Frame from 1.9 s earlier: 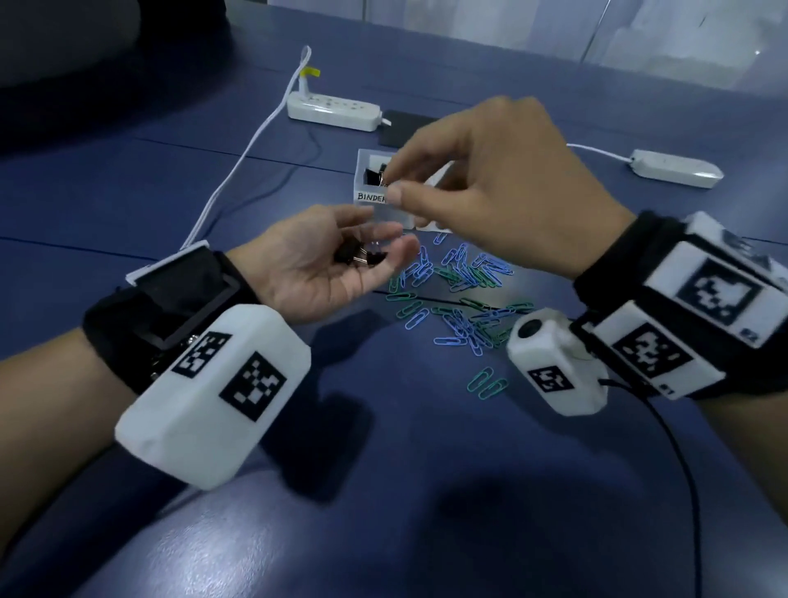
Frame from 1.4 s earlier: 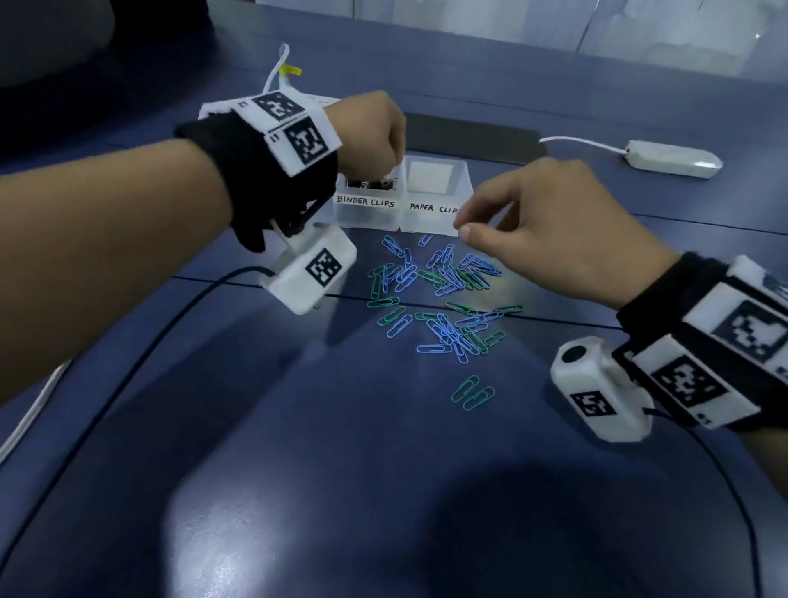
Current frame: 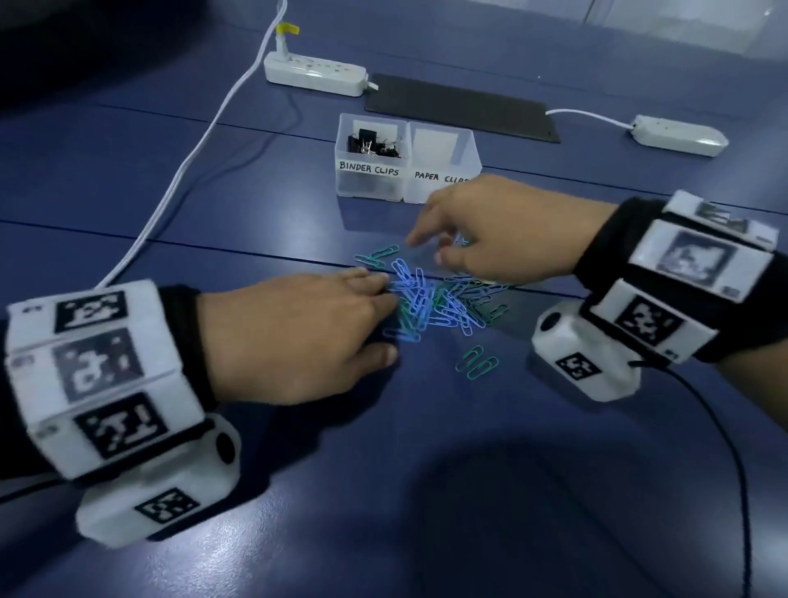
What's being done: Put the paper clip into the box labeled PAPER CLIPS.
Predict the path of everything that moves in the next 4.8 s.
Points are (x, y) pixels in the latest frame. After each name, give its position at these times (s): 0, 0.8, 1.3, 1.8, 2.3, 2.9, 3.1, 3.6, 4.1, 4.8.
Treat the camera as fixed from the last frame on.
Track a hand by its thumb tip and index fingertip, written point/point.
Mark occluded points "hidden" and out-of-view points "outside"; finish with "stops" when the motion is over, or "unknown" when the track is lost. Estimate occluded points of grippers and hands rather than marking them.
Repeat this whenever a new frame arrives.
pile of blue and green paper clips: (433, 300) (434, 313) (427, 311) (420, 299) (418, 300) (402, 292) (391, 298) (427, 292) (434, 289) (409, 295)
bunch of green and blue paper clips: hidden hidden hidden hidden hidden hidden (417, 272) (464, 226) (446, 137) hidden
left hand: (404, 344)/(384, 308) (394, 330)/(385, 289) (371, 352)/(389, 288) (400, 379)/(393, 281) (390, 348)/(387, 267) (384, 299)/(380, 272) (384, 286)/(375, 264) (452, 326)/(414, 261) (409, 278)/(414, 268) (419, 266)/(425, 262)
right hand: (437, 248)/(404, 244) (498, 349)/(464, 281) (469, 382)/(435, 294) (450, 260)/(417, 230) (460, 338)/(429, 270) (394, 299)/(377, 260) (404, 279)/(393, 267) (454, 224)/(447, 216) (443, 126)/(437, 125) (447, 142)/(428, 148)

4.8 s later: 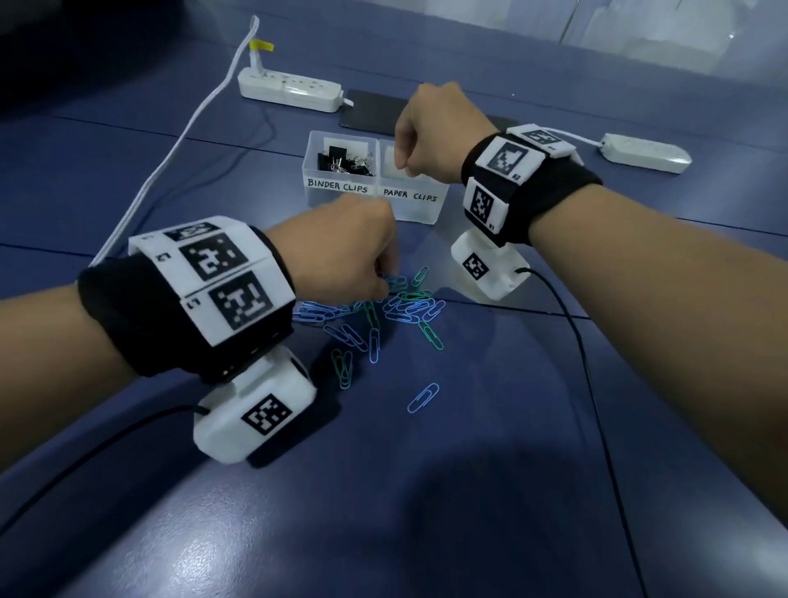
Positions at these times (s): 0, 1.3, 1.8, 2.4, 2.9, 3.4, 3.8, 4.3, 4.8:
pile of blue and green paper clips: (376, 314) (376, 314) (377, 315) (383, 326) (387, 330) (378, 331) (372, 320) (366, 321) (340, 320)
left hand: (386, 284)/(393, 280) (418, 180)/(416, 169) (391, 174)/(424, 183) (352, 345)/(349, 311) (372, 359)/(367, 303) (354, 334)/(356, 304) (356, 366)/(366, 298) (364, 280)/(358, 269) (352, 262)/(347, 262)
right hand: (417, 160)/(398, 165) (451, 233)/(448, 246) (421, 309)/(377, 267) (407, 376)/(398, 315) (388, 398)/(392, 317) (375, 415)/(379, 316) (386, 354)/(374, 278) (367, 375)/(351, 270) (353, 335)/(343, 310)

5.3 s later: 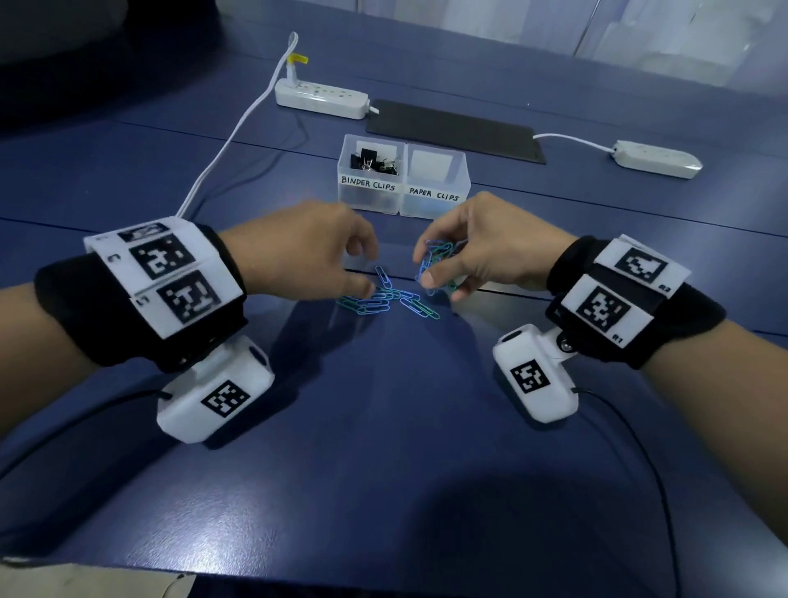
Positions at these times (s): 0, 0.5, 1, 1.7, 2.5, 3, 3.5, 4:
pile of blue and green paper clips: (387, 300) (394, 298) (389, 297) (401, 299) (358, 280) (357, 248) (342, 254) (354, 208)
bunch of blue and green paper clips: (438, 263) (453, 142) hidden hidden hidden hidden hidden hidden
few blue paper clips: hidden hidden hidden hidden (403, 297) (409, 301) (409, 298) (373, 310)
left hand: (380, 286)/(378, 260) (394, 319)/(386, 276) (372, 320)/(378, 278) (390, 301)/(394, 287) (366, 278)/(359, 283) (366, 250)/(356, 252) (348, 258)/(340, 263) (362, 215)/(351, 216)
right hand: (424, 287)/(418, 271) (435, 169)/(434, 151) (427, 171)/(422, 166) (421, 313)/(412, 293) (409, 302)/(410, 295) (417, 289)/(428, 294) (415, 292)/(414, 293) (376, 319)/(352, 303)

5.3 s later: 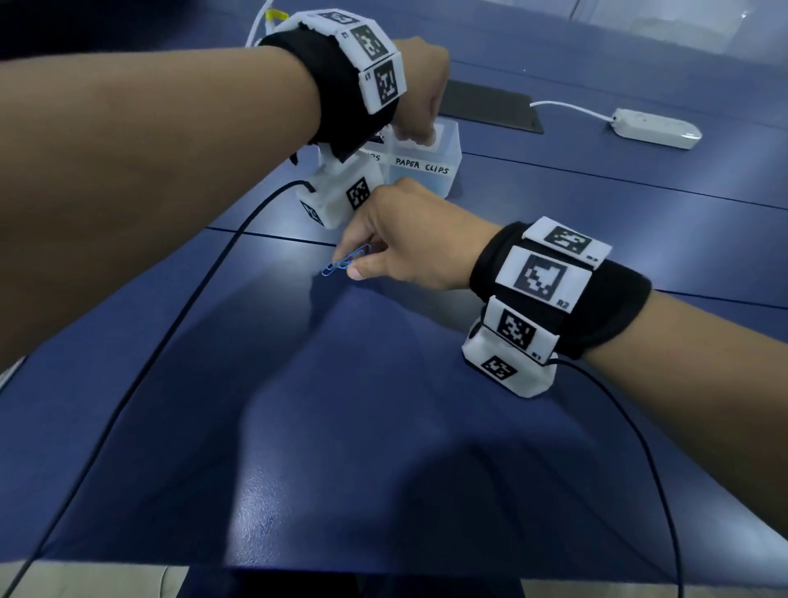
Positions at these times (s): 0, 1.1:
few blue paper clips: (348, 259) (363, 272)
blue paper clip: (330, 269) (355, 282)
left hand: (427, 135)/(417, 138) (296, 231)/(328, 244)
right hand: (346, 267)/(332, 256) (363, 276)/(364, 275)

